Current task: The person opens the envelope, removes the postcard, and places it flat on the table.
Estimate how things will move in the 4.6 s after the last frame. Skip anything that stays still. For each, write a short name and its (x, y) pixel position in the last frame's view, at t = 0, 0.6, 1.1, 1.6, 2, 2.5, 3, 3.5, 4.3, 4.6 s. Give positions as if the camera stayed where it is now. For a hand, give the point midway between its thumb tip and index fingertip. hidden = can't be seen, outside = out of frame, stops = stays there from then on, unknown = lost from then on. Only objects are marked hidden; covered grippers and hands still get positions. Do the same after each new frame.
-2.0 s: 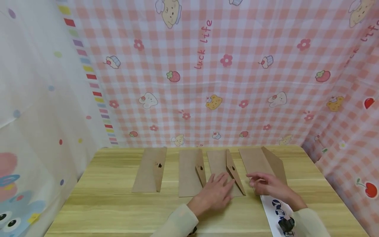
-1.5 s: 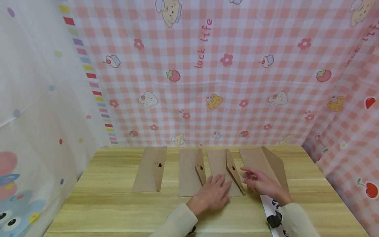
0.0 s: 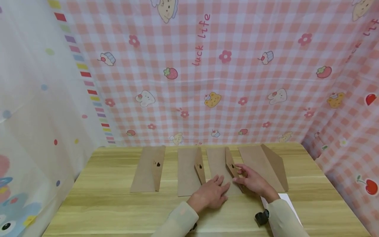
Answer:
right hand: (231, 170) (231, 169) (232, 169) (232, 169) (234, 167) (237, 166) (239, 164) (241, 164) (236, 165) (235, 165)

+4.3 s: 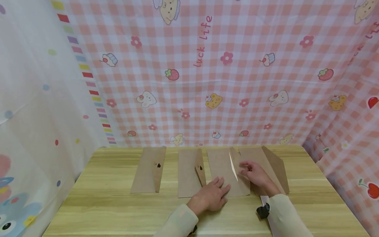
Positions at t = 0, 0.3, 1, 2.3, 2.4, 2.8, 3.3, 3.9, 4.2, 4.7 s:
left hand: (227, 189) (228, 187) (229, 175) (229, 171) stops

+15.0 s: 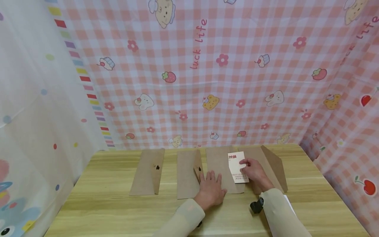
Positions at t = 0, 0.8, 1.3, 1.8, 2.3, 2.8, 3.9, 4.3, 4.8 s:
cream postcard with red lettering: (236, 167) (237, 167) (238, 167) (240, 167) (242, 167) (244, 167) (249, 168) (252, 169) (254, 170)
right hand: (238, 165) (240, 165) (242, 164) (244, 164) (246, 164) (249, 165) (254, 165) (257, 166) (259, 167)

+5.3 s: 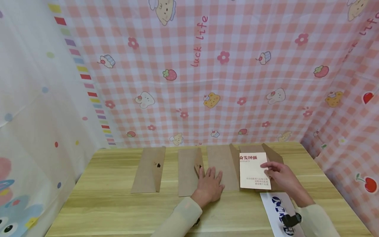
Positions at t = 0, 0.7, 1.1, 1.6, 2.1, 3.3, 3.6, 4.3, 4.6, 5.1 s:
cream postcard with red lettering: (254, 170) (254, 178) (254, 183) (253, 189) (252, 198) (249, 209) (248, 211) (245, 214) stops
right hand: (258, 166) (259, 174) (258, 179) (257, 183) (256, 188) (251, 195) (250, 197) (248, 200) stops

